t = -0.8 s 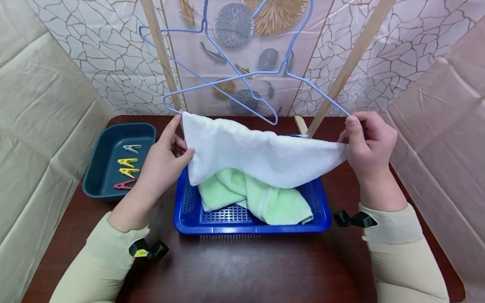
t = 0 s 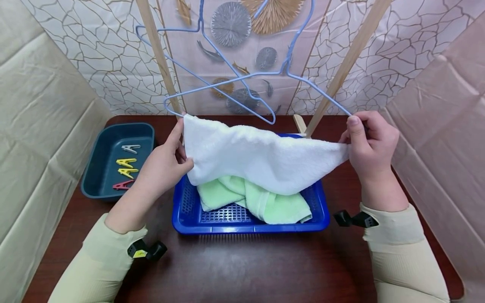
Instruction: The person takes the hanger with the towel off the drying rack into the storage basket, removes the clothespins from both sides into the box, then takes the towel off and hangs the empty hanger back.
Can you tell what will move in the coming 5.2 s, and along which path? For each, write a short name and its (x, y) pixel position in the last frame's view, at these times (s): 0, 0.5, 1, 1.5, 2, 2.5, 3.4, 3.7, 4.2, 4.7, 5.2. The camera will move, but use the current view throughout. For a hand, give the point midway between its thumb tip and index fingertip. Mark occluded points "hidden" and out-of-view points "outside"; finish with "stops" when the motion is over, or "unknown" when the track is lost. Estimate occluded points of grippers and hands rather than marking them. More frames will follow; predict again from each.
left hand: (193, 138) (193, 137) (181, 123) (178, 121) (181, 124) (182, 124) (188, 135) (192, 138) (199, 145) (201, 149) (201, 150)

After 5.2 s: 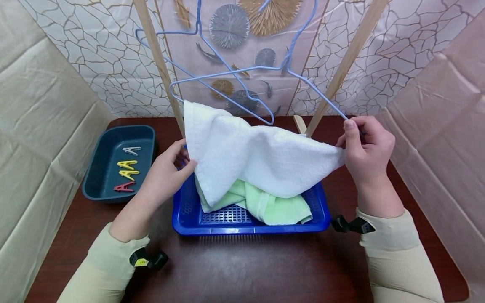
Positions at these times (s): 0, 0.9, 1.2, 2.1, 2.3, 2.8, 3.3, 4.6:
blue wire hanger: (279, 68) (273, 74) (273, 75) (271, 76) (273, 74) (272, 73) stops
left hand: (200, 151) (194, 120) (194, 124) (192, 130) (192, 133) (192, 138) (195, 146) (197, 157)

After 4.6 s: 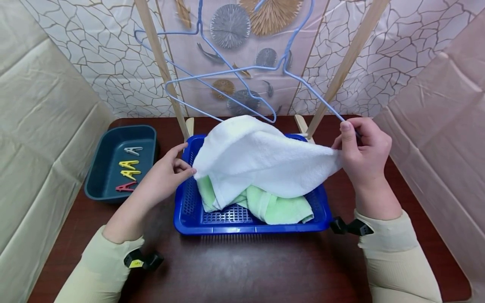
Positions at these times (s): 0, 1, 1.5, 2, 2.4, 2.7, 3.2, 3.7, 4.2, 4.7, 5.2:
blue wire hanger: (275, 70) (269, 71) (267, 70) (267, 72) (266, 74) (265, 74) (267, 75) (271, 74) (275, 73) stops
left hand: (198, 156) (210, 137) (219, 136) (219, 139) (215, 141) (211, 141) (207, 140) (206, 142) (205, 147) (204, 151) (202, 155)
right hand: (346, 125) (342, 126) (340, 125) (340, 126) (337, 127) (336, 127) (337, 128) (339, 127) (341, 127) stops

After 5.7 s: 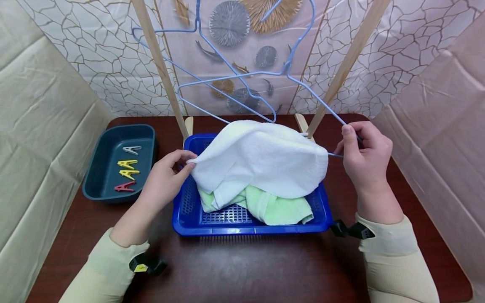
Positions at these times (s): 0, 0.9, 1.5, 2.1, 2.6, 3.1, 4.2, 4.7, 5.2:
white towel: (258, 161) (257, 163) (259, 166) (259, 164) (259, 161) (259, 159) (257, 189) (257, 189) (253, 189)
blue wire hanger: (280, 74) (272, 79) (271, 83) (271, 82) (277, 79) (283, 80) (294, 77) (294, 75) (299, 57)
left hand: (200, 160) (207, 150) (225, 141) (223, 149) (220, 155) (218, 158) (222, 172) (218, 166) (193, 133)
right hand: (346, 129) (341, 131) (339, 134) (340, 133) (343, 132) (347, 132) (357, 132) (358, 130) (368, 120)

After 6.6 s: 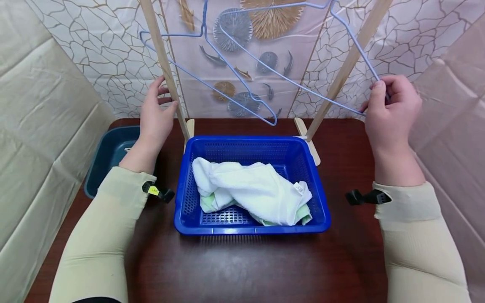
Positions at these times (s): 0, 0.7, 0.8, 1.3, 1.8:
blue wire hanger: (311, 34) (289, 36) (286, 40) (281, 51) (280, 52)
right hand: (378, 85) (346, 79) (344, 80) (338, 87) (339, 89)

